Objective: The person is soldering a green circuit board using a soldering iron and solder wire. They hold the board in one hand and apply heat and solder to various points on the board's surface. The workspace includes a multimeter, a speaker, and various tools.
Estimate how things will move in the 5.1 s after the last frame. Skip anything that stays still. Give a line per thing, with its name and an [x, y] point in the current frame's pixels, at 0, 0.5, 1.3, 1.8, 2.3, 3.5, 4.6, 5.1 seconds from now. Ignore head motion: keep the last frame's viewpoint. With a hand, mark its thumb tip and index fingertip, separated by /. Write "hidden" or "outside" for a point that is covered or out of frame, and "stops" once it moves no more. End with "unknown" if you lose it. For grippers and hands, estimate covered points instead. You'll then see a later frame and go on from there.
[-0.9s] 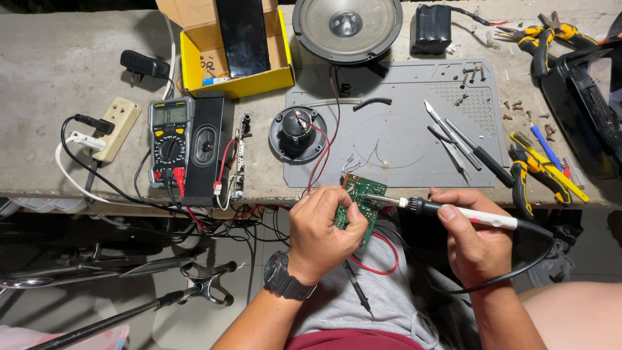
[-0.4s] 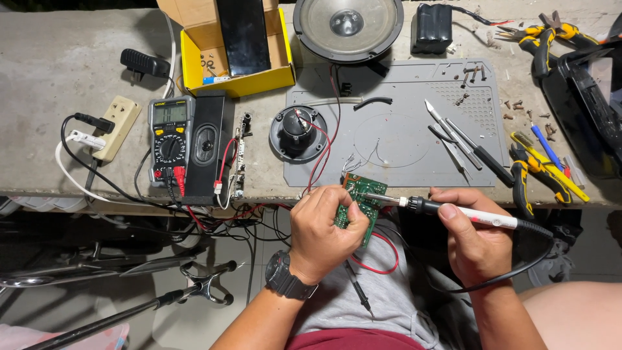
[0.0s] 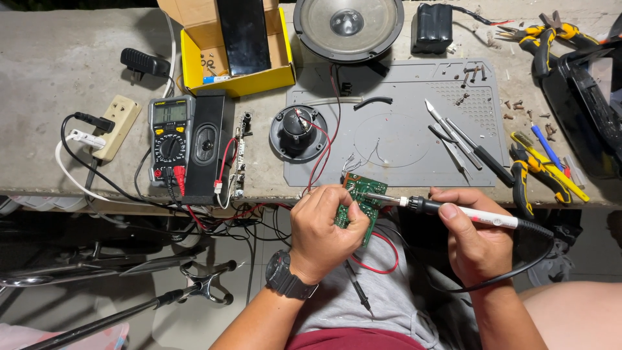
white and black soldering iron: [437, 209] [438, 209] [437, 208] [437, 207] [437, 207] [449, 205] [450, 199] [416, 202]
right hand: [446, 208]/[441, 198] [447, 208]/[442, 198] [446, 208]/[441, 199] [446, 206]/[440, 200] [446, 206]/[441, 199] [457, 203]/[446, 195] [448, 225]/[452, 196] [368, 244]/[390, 209]

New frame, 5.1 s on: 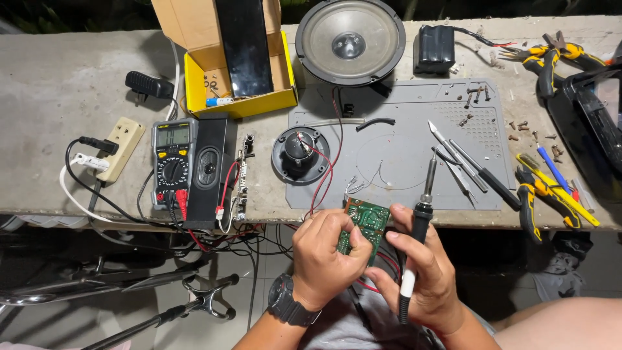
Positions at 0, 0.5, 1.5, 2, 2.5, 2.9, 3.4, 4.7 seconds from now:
green circuit board: [363, 230] [363, 229] [372, 238] [380, 241] [382, 239] [387, 233] [387, 233] [383, 236]
white and black soldering iron: [419, 229] [411, 226] [420, 230] [432, 236] [432, 235] [441, 231] [439, 227] [435, 234]
left hand: [349, 233]/[349, 232] [349, 232]/[348, 233] [346, 231]/[348, 212] [362, 238]/[359, 212] [364, 236]/[362, 210] [362, 236]/[360, 210] [358, 229]/[361, 213] [355, 220]/[361, 217]
right hand: [370, 271]/[392, 237] [361, 279]/[385, 231] [366, 282]/[396, 236] [376, 284]/[405, 242] [377, 280]/[405, 239] [380, 274]/[415, 234] [380, 275]/[416, 228] [377, 274]/[409, 240]

